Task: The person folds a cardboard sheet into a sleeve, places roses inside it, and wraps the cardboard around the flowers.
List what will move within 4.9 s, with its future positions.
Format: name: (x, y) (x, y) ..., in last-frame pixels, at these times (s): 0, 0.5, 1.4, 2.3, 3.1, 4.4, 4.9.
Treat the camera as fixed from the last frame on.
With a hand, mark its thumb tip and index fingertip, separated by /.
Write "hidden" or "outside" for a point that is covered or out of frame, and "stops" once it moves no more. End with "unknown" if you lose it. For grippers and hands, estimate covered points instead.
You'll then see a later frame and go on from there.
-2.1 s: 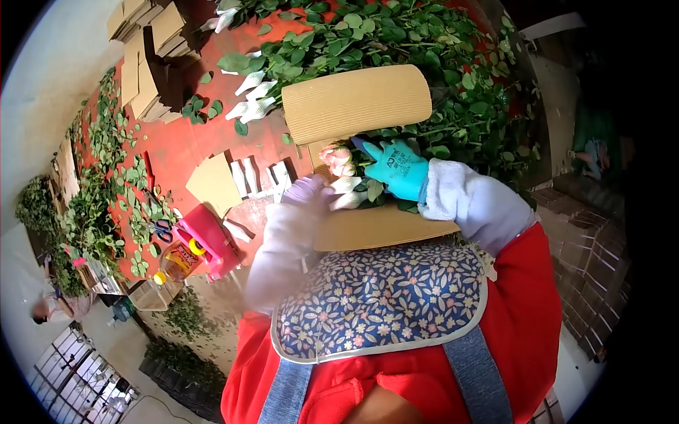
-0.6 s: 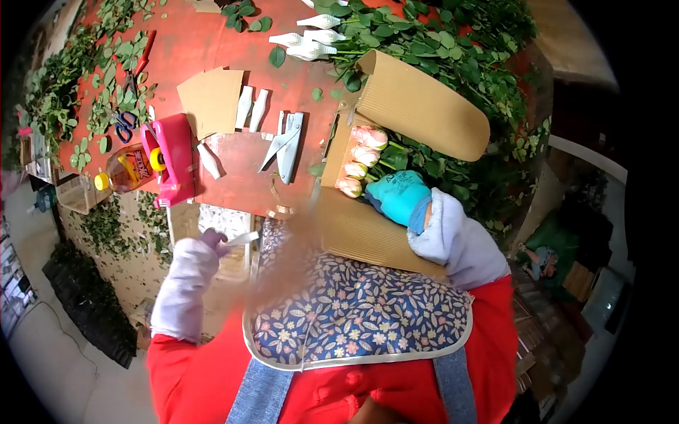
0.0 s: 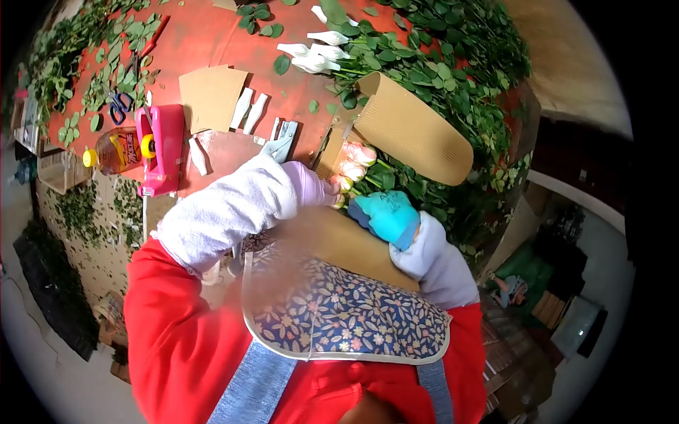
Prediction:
bunch of pink roses: (377, 180) (380, 181) (371, 185) (356, 186) (363, 184) stops
left hand: (321, 203)/(345, 195) (319, 206)/(337, 194) (333, 201)/(337, 183) (331, 199)/(348, 187) (330, 202)/(343, 186) (327, 205)/(352, 182) (329, 204)/(360, 176)
right hand: (357, 212)/(362, 209) (359, 198)/(360, 193) (369, 191)/(381, 185) (359, 192)/(358, 182) (380, 177)/(385, 163) (369, 171)/(366, 155) (369, 169)/(364, 157)

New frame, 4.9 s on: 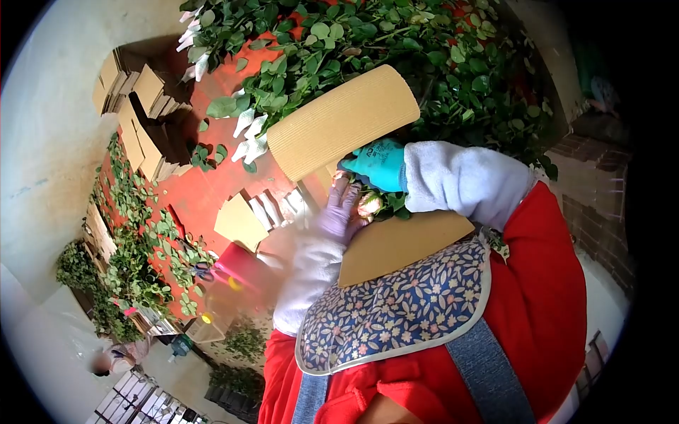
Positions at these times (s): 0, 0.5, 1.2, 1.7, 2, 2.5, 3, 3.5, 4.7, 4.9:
bunch of pink roses: (371, 189) (373, 183) (369, 184) (369, 180) (368, 175) (369, 176) (371, 179) (364, 181) (377, 178) (375, 181)
left hand: (365, 220)/(359, 184) (366, 219)/(356, 184) (361, 217)/(355, 185) (362, 216)/(351, 182) (366, 212)/(355, 177) (368, 218)/(358, 183) (368, 221)/(358, 181) (347, 222)/(331, 191) (363, 221)/(366, 202) (362, 218)/(364, 202)
right hand: (356, 174)/(348, 167) (390, 193)/(382, 185) (363, 160)/(344, 148) (361, 160)/(346, 149) (360, 171)/(341, 159) (360, 183)/(337, 178) (355, 184)/(332, 171) (355, 178)/(336, 167) (355, 175)/(355, 168) (341, 170)/(348, 180)

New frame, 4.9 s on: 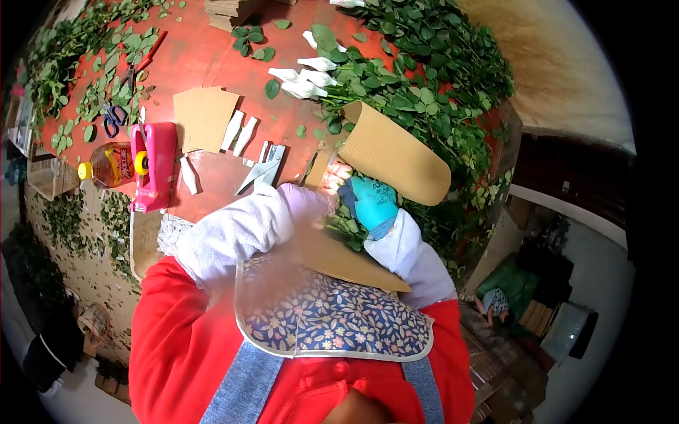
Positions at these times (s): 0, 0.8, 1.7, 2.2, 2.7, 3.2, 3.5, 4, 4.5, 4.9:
large corrugated cardboard sheet: (393, 157) (393, 157) (393, 157) (393, 157) (393, 157) (393, 157) (418, 147) (329, 225) (339, 208) (355, 230)
small flat cardboard piece: (208, 120) (208, 120) (208, 120) (208, 120) (208, 120) (208, 120) (208, 120) (208, 120) (204, 103) (336, 191)
left hand: (317, 221)/(329, 211) (332, 205)/(344, 195) (332, 202)/(351, 191) (328, 199)/(345, 190) (316, 210)/(332, 199) (345, 196)/(346, 183) (342, 188)/(341, 175) (298, 193)/(312, 176) (217, 119)/(193, 97) (316, 193)/(309, 172)
right hand: (352, 178)/(342, 187) (352, 189)/(344, 180) (362, 203)/(359, 199) (349, 220)/(349, 218) unknown

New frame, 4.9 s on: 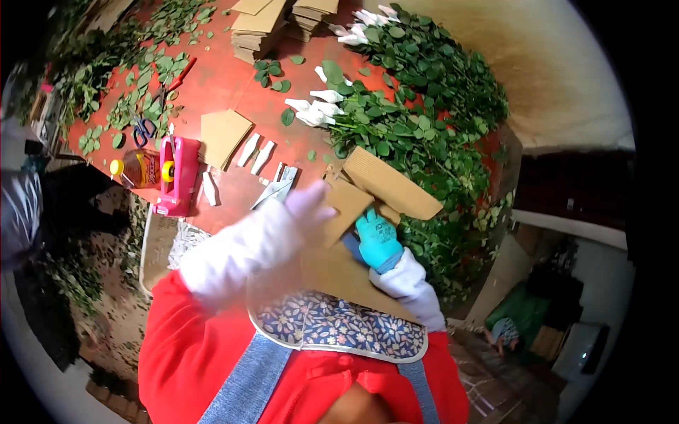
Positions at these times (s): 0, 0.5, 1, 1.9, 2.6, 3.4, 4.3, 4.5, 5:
large corrugated cardboard sheet: (361, 249) (369, 244) (363, 247) (342, 247) (376, 229) (379, 219) stops
small flat cardboard piece: (342, 207) (343, 205) (340, 210) (337, 210) (359, 201) (362, 207) stops
rose with white mesh sleeve: hidden hidden hidden hidden hidden (415, 83) (431, 76) hidden hidden
pair of roses with white mesh sleeves: hidden hidden hidden hidden hidden hidden (401, 89) (400, 107) (534, 95)
left hand: (324, 206)/(318, 188) (340, 221)/(322, 197) (333, 223)/(312, 210) (337, 221)/(324, 203) (366, 220)/(358, 215) (354, 211)/(346, 211) stops
right hand: (349, 234)/(353, 209) (344, 233)/(347, 200) (344, 237)/(349, 202) (353, 238)/(357, 205) (353, 285)/(354, 251) (441, 106)/(436, 93) (419, 76)/(420, 80) (397, 100)/(400, 99) (534, 104)/(531, 90)

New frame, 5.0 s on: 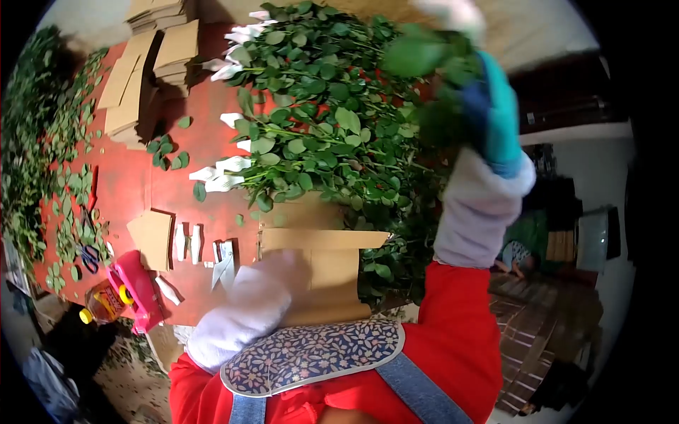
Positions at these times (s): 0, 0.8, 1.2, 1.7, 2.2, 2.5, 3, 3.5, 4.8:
pair of roses with white mesh sleeves: (458, 64) (380, 88) (456, 116) (403, 264) (526, 268) (393, 300) (330, 290) (325, 291) (340, 298)
left hand: (295, 270)/(288, 270) (292, 278)/(284, 266) (302, 288)/(293, 253) (280, 275)/(278, 259) (286, 269)/(283, 252) (282, 269)/(279, 252) (293, 296)/(283, 262) (295, 303)/(274, 260) (300, 302)/(295, 284)
right hand: (462, 73)/(452, 53) (401, 98)/(388, 74) (476, 125)/(456, 110) (409, 263)/(401, 264) (517, 283)/(514, 282) (403, 301)/(393, 295) (338, 290)/(334, 285) (335, 285)/(335, 280) (327, 161)/(322, 148)

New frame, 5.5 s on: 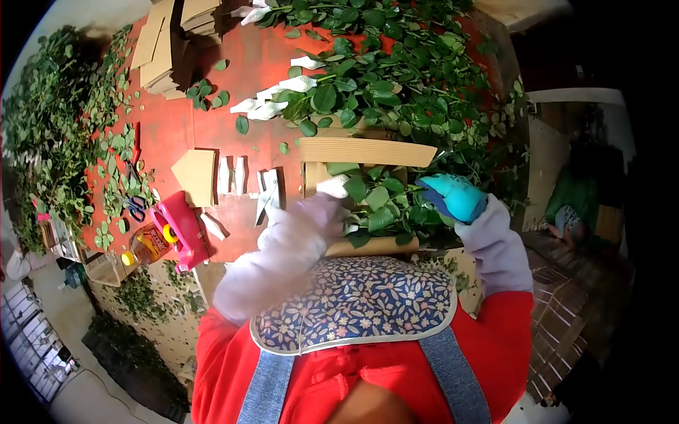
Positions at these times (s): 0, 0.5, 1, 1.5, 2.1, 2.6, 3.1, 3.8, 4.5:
rose with white mesh sleeve: (380, 191) (394, 197) (374, 212) (395, 202) (395, 202) hidden hidden hidden hidden
rose with white mesh sleeve: (345, 87) (345, 87) (345, 87) (345, 87) hidden (379, 181) (365, 186) (369, 200) (369, 200)
rose with white mesh sleeve: hidden hidden hidden hidden (315, 102) (315, 102) (315, 102) (318, 81) (382, 184)
left hand: (342, 223)/(336, 207) (354, 221)/(364, 189) (346, 225)/(353, 196) (340, 227)/(343, 196) (339, 235)/(340, 200) (338, 231)/(336, 195) (345, 224)/(350, 198) (349, 234)/(358, 187) (338, 231)/(345, 184)
right hand: (426, 198)/(416, 186) (419, 199)/(415, 188) (369, 209)/(372, 190) (381, 65)/(377, 55) (549, 86)/(558, 56) (406, 188)/(394, 177) (391, 206)/(378, 182) (368, 73)/(355, 67) (398, 198)/(392, 172)

